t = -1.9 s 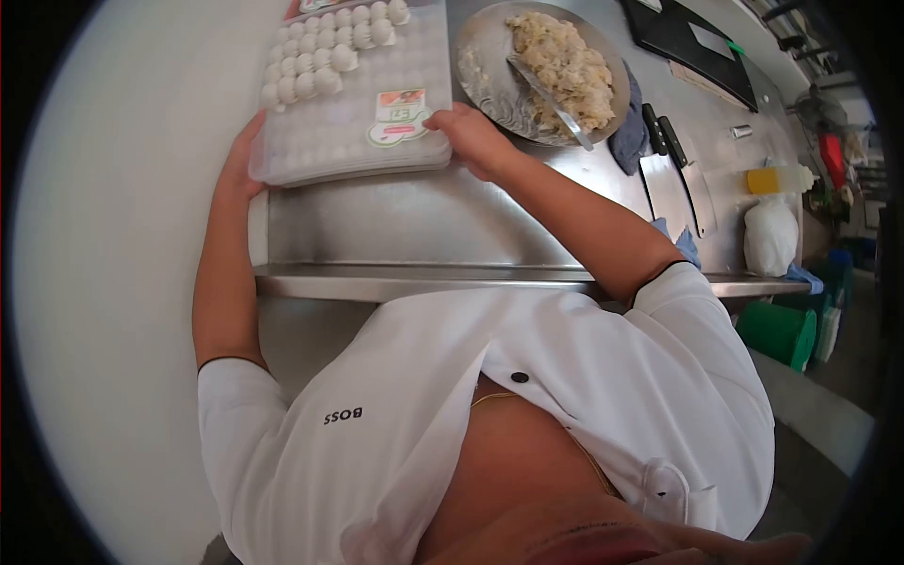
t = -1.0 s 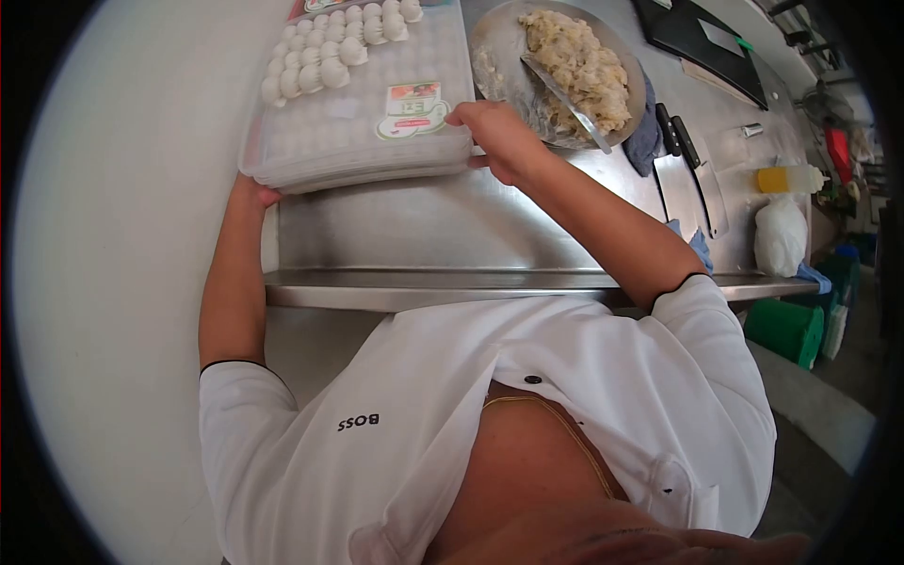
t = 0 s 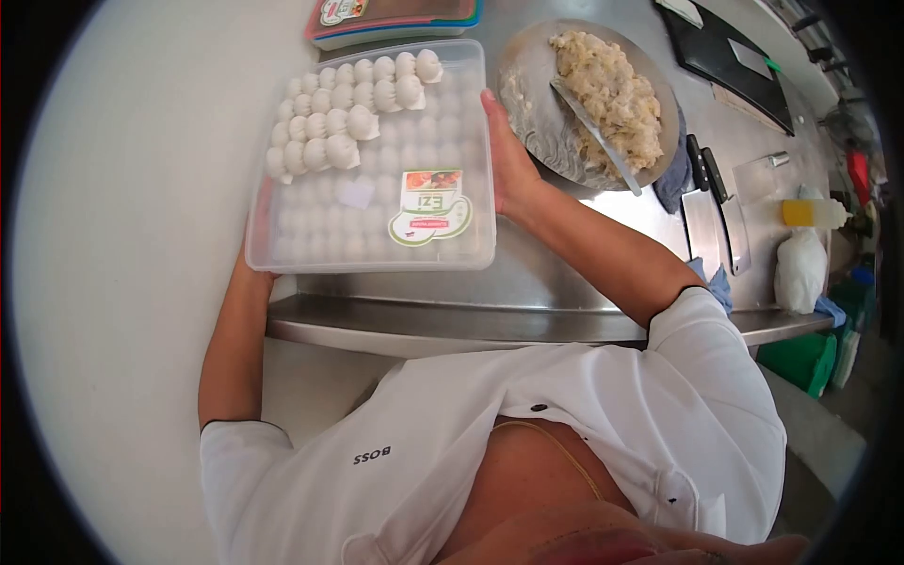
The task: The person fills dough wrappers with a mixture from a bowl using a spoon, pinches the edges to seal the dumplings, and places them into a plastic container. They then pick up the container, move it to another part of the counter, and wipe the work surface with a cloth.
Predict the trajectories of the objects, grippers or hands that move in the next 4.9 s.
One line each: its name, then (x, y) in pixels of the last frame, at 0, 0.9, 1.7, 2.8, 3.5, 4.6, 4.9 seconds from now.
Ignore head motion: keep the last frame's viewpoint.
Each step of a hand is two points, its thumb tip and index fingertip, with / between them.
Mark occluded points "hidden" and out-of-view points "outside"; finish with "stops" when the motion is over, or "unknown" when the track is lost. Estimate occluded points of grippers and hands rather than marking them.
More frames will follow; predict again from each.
stacked clear plastic dumpling containers: (374, 160) (360, 221) (393, 156) (570, 229) (594, 194) (568, 115) (568, 115)
left hand: (274, 170)/(311, 164) (212, 188)/(270, 152) (291, 49)/(339, 55) (466, 89)/(504, 113) (523, 130)/(548, 144) (359, 204)/(365, 197) (331, 238)/(340, 212)
right hand: (484, 90)/(441, 102) (665, 404)/(627, 259) (503, 295)/(516, 183) (690, 296)/(663, 231) (693, 217)/(663, 197) (676, 187)/(683, 189) (603, 283)/(621, 257)

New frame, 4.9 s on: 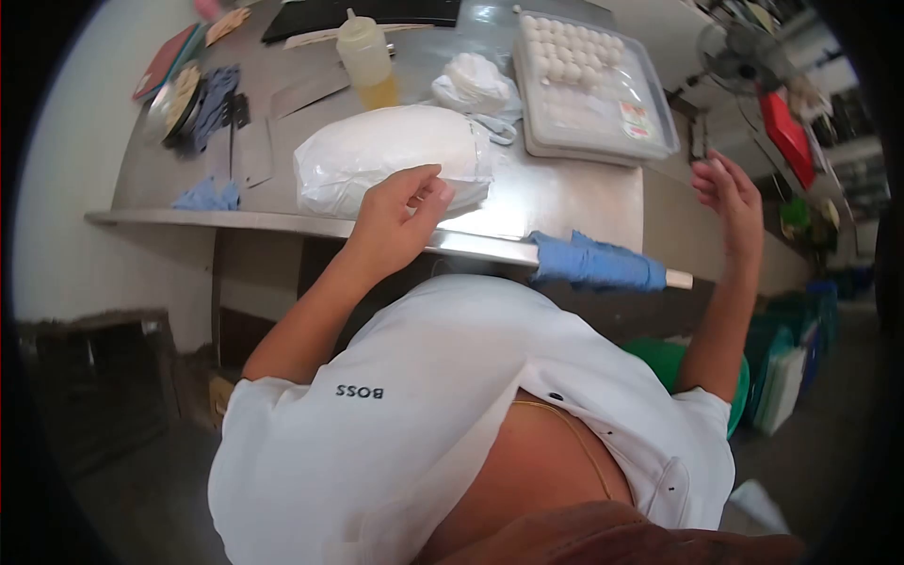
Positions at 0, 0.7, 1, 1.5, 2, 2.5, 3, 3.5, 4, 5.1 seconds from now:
small light blue cloth: (208, 195) (208, 195) (208, 195) (208, 195) (208, 195) (208, 195) (193, 198) (195, 193) (187, 194) (193, 204)
left hand: (445, 192)/(437, 169) (274, 277)/(287, 276) (300, 329)/(297, 340) (305, 358)/(311, 374) (251, 369)/(260, 381) (230, 327)/(235, 337) (230, 292)/(233, 294) (207, 284)/(209, 287) (190, 314)/(190, 305) (89, 192)/(97, 186)
right hand: (713, 159)/(703, 149) (364, 194)/(374, 176) (285, 197)/(284, 170) (215, 228)/(208, 205) (162, 246)/(156, 216) (158, 233)/(174, 201) (151, 212)/(174, 203) (137, 199)/(159, 198) (124, 199)/(138, 197) (119, 165)/(135, 159)

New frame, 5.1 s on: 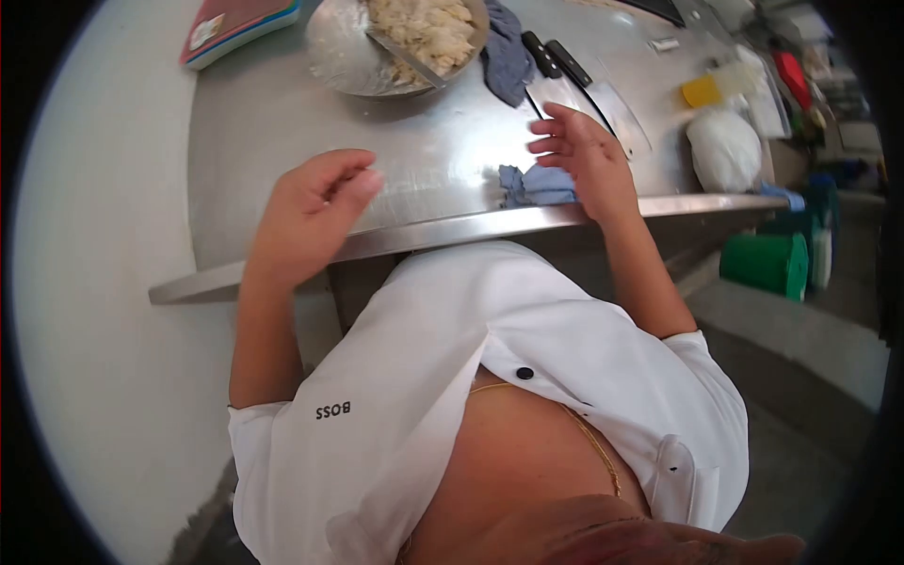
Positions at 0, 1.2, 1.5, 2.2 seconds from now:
left hand: (371, 177)/(372, 164) (575, 178)/(573, 169) (292, 74)/(264, 57) (261, 128)/(251, 113)
right hand: (572, 113)/(541, 106) (724, 234)/(666, 165) (663, 191)/(669, 159) (436, 78)/(434, 70)

